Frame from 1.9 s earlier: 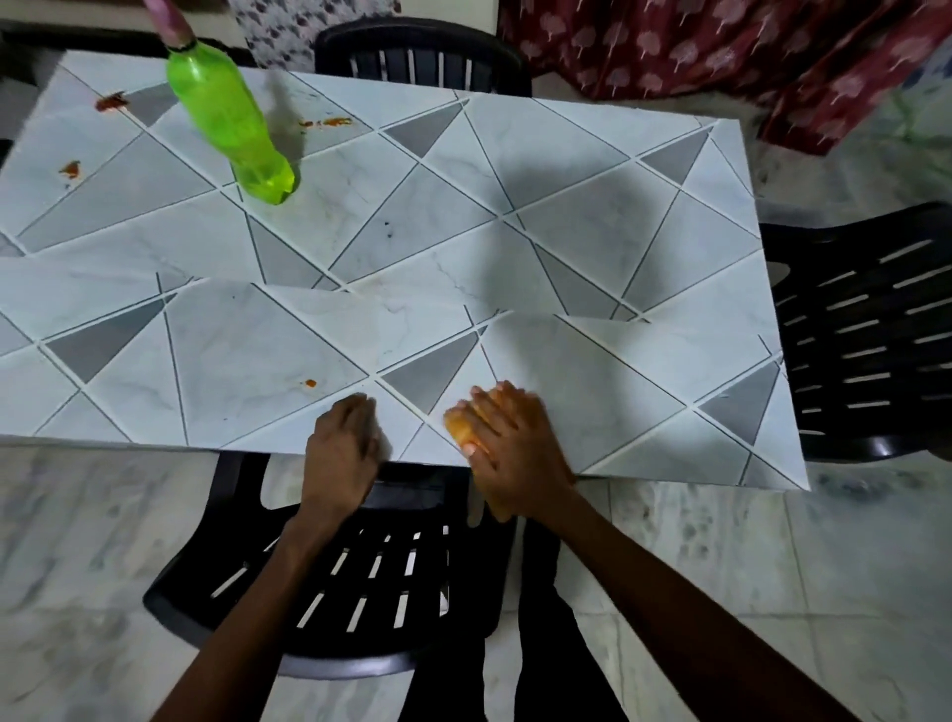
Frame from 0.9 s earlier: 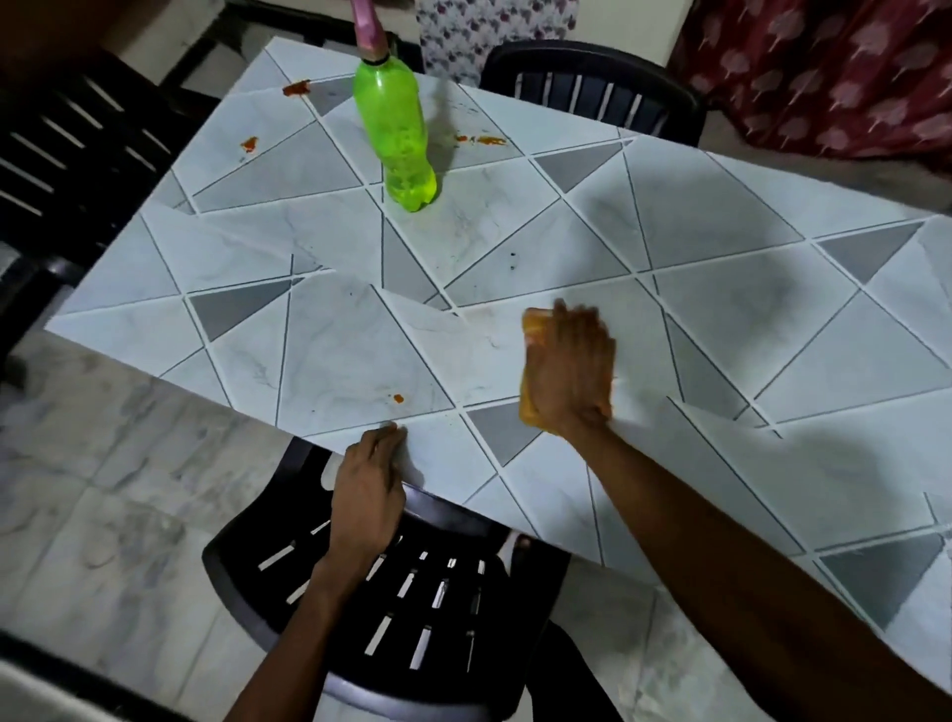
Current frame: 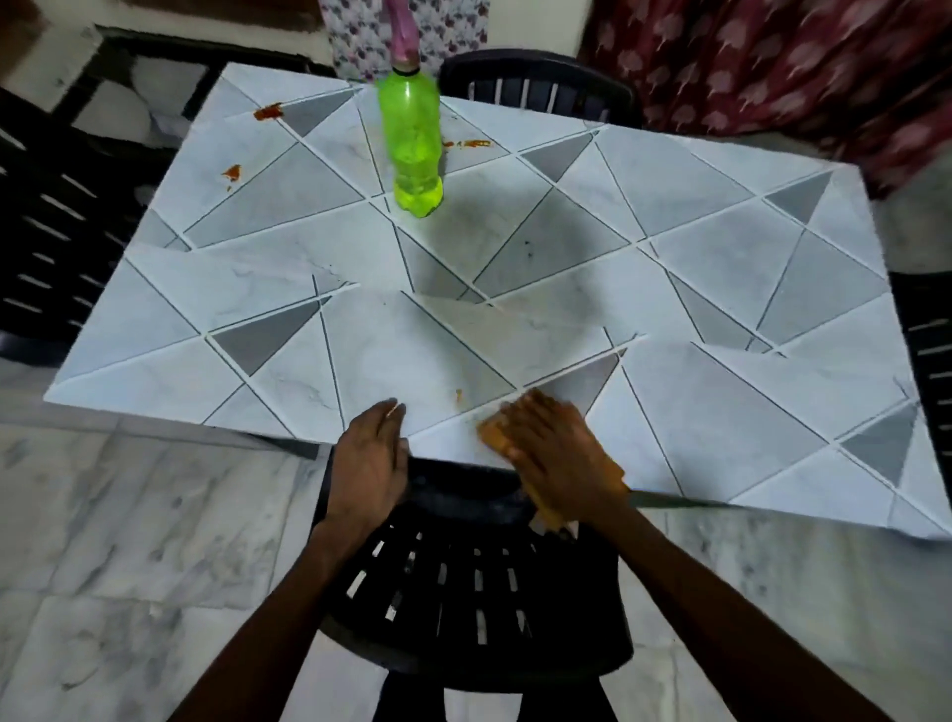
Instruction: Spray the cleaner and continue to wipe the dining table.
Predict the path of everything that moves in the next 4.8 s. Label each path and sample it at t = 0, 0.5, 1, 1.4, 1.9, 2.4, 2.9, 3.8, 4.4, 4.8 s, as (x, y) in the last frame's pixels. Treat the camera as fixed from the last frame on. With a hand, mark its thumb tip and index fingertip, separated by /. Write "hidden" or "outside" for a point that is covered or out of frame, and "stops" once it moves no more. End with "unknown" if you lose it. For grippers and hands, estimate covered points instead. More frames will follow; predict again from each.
orange cleaning cloth: (550, 463) (536, 418) (565, 434) (453, 450) (437, 429) (428, 425) (448, 426) (599, 390) (614, 409) (614, 409)
green spray bottle with pink nozzle: (412, 127) (412, 127) (412, 127) (412, 127) (412, 127) (412, 127) (412, 127) (412, 127) (412, 127) (391, 122)
left hand: (396, 445)/(396, 416) (382, 467)/(397, 420) (364, 419)/(392, 405) (343, 371)/(360, 359) (329, 376)/(361, 355) (395, 389)/(376, 384) (440, 381)/(430, 367) (496, 312)/(508, 304) (348, 210)/(346, 190) (328, 222)/(342, 188)
right hand: (517, 450)/(500, 423) (497, 395)/(510, 363) (544, 394)/(547, 371) (410, 411)/(418, 385) (387, 392)/(401, 368) (442, 444)/(464, 473) (446, 457)/(459, 459) (607, 375)/(616, 371) (373, 91)/(450, 68) (360, 24)/(405, 46)

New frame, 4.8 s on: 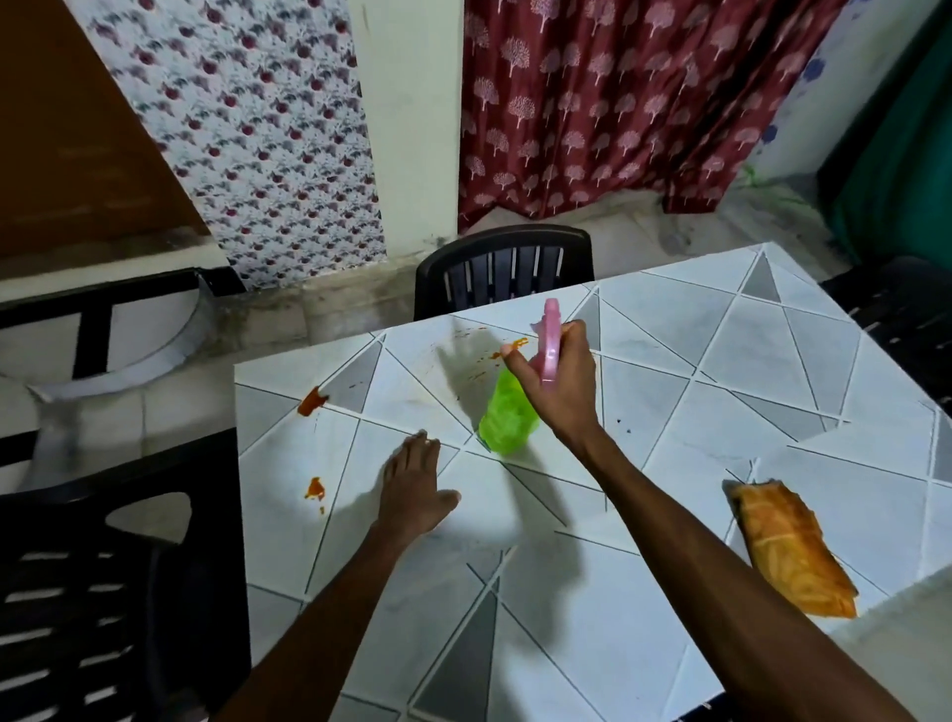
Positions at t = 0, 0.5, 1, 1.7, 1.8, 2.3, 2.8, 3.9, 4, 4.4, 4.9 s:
green spray bottle with pink nozzle: (519, 396) (547, 439) (560, 498) (390, 550) (381, 573) (473, 627) (641, 627) outside outside outside outside
left hand: (456, 496)/(433, 445) (457, 501)/(436, 449) (454, 493)/(433, 441) (324, 555)/(285, 519) (317, 567)/(266, 529) (336, 583)/(272, 546) (476, 569)/(422, 505) outside outside outside outside
right hand: (505, 348)/(538, 344) (541, 333)/(532, 326) (545, 403)/(540, 379) (348, 445)/(333, 449) (334, 460)/(314, 469) (416, 524)/(395, 512) (660, 519)/(658, 475) outside outside outside outside

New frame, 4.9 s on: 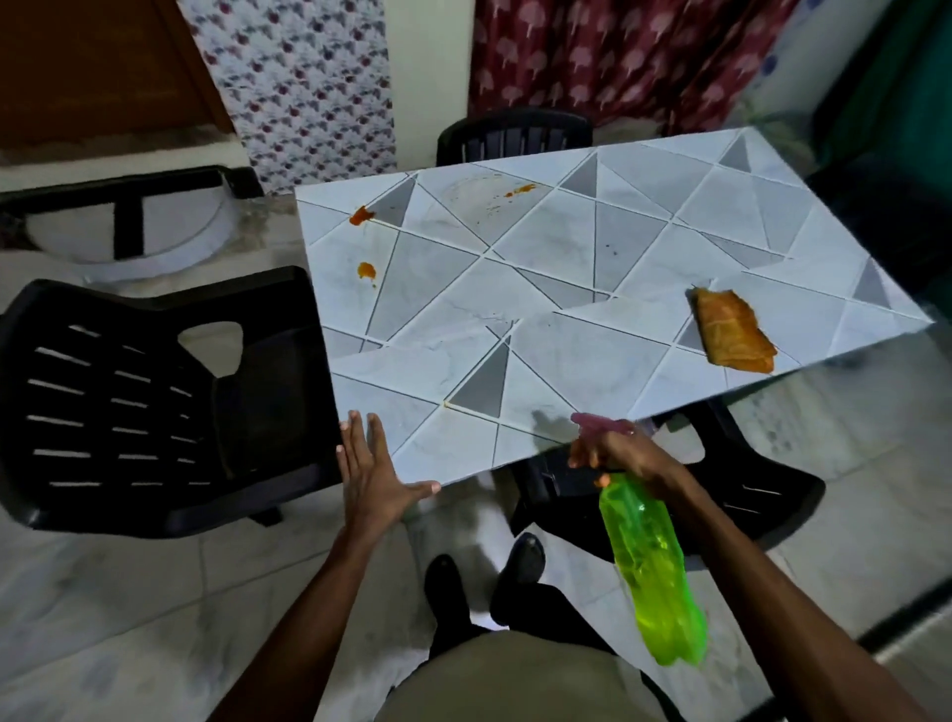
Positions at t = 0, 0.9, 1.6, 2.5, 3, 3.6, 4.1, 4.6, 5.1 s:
orange cleaning cloth: (732, 330) (732, 330) (732, 330) (732, 330) (732, 330) (720, 330) (708, 304) (620, 222) (579, 188)
green spray bottle with pink nozzle: (646, 551) (667, 531) (757, 526) (850, 274) (853, 256) (836, 273) stops
left hand: (443, 486)/(371, 418) (552, 444)/(516, 379) (638, 401)/(599, 343) (700, 351)/(672, 302) (698, 354)/(672, 303) (678, 350)/(660, 314) (615, 316)/(607, 292) (536, 233)/(523, 215) (524, 226)/(497, 198)
right hand: (581, 445)/(570, 438) (661, 424)/(638, 397) (748, 412)/(732, 411) (931, 192)/outside (931, 175)/(928, 184) (771, 315)/(771, 317) (725, 284)/(721, 291) (647, 191)/(639, 196) (566, 166)/(580, 153)

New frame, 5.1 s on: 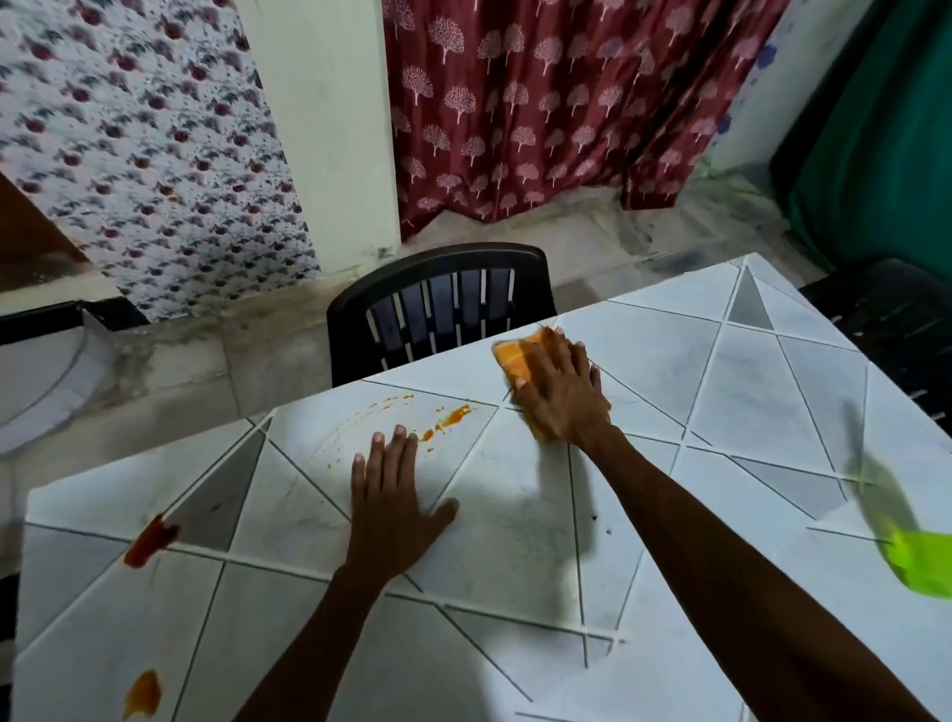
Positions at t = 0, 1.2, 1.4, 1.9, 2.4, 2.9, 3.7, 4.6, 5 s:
orange cleaning cloth: (541, 380) (561, 478) (525, 464) (612, 443) (633, 438) (602, 452) (652, 669) (648, 655) outside
left hand: (456, 501)/(411, 440) (455, 498)/(411, 440) (454, 500)/(409, 443) (452, 501)/(410, 440) (454, 503)/(411, 436) (458, 503)/(411, 436) (478, 618)/(472, 566) (501, 716)/(490, 659) outside/(494, 704)
right hand: (518, 382)/(538, 345) (531, 497)/(530, 451) (492, 474)/(494, 431) (591, 424)/(622, 404) (617, 421)/(646, 403) (579, 443)/(608, 412) (625, 664)/(662, 612) (634, 674)/(649, 605) outside

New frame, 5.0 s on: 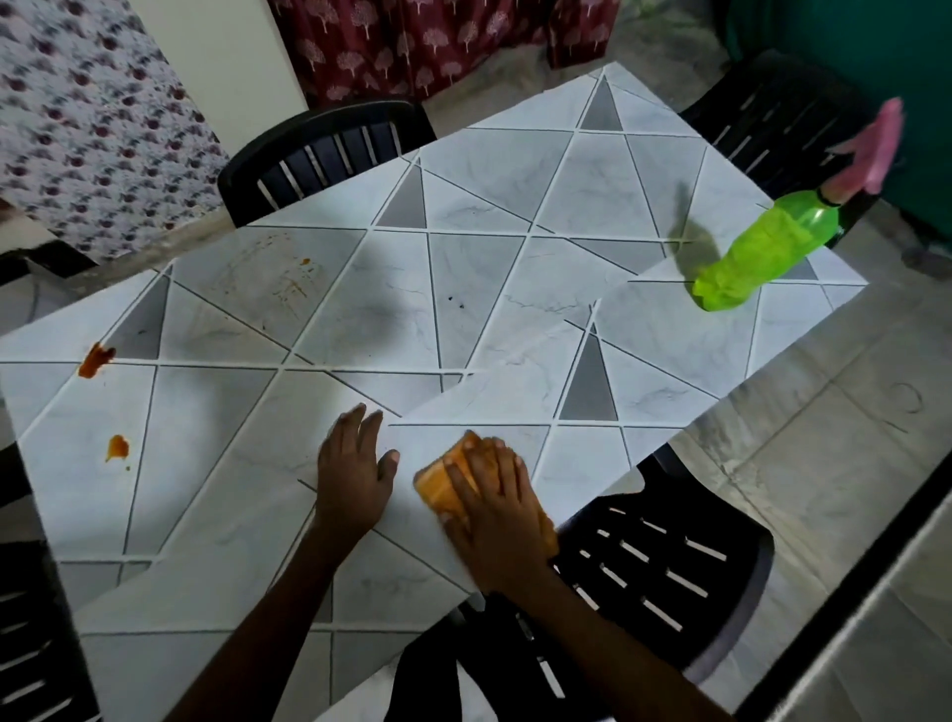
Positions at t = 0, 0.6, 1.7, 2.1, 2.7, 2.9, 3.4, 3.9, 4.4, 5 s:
orange cleaning cloth: (482, 499) (445, 541) (351, 454) (402, 371) (407, 311) (350, 370) (301, 301) (310, 243) (329, 220) (244, 266)
left hand: (391, 454)/(374, 420) (370, 527)/(349, 487) (270, 451)/(246, 411) (276, 452)/(247, 402) (275, 415)/(241, 360) (272, 416)/(240, 356) (260, 408)/(230, 354) (244, 396)/(191, 342) (245, 394)/(192, 341) (118, 410)/(68, 393)
right hand: (445, 511)/(456, 460) (413, 567)/(417, 510) (321, 466)/(338, 416) (371, 355)/(406, 328) (377, 294)/(412, 270) (320, 381)/(329, 340) (271, 303)/(290, 268) (273, 230)/(303, 203) (290, 203)/(325, 180) (198, 259)/(226, 231)

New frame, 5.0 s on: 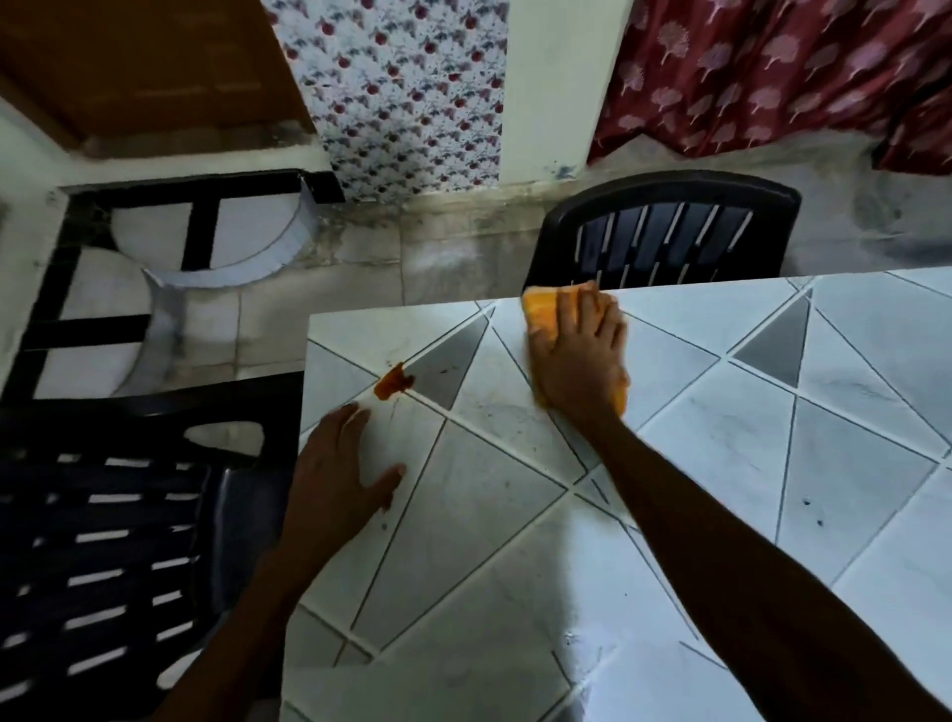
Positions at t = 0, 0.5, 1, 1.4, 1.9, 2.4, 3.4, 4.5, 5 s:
orange cleaning cloth: (573, 348) (560, 360) (518, 361) (449, 476) (409, 467) (373, 451) (428, 485) (432, 425) (487, 609)
left hand: (404, 466)/(362, 415) (387, 469)/(348, 423) (355, 469)/(332, 429) (325, 482)/(316, 446) (317, 509)/(297, 469) (296, 535)/(267, 490) (251, 576)/(257, 550) (345, 547)/(327, 507) (391, 544)/(392, 501)
right hand: (538, 326)/(567, 297) (527, 337)/(560, 308) (487, 341)/(516, 309) (431, 493)/(415, 441) (378, 480)/(368, 428) (343, 468)/(337, 417) (392, 487)/(401, 434) (396, 432)/(414, 383) (437, 611)/(464, 549)

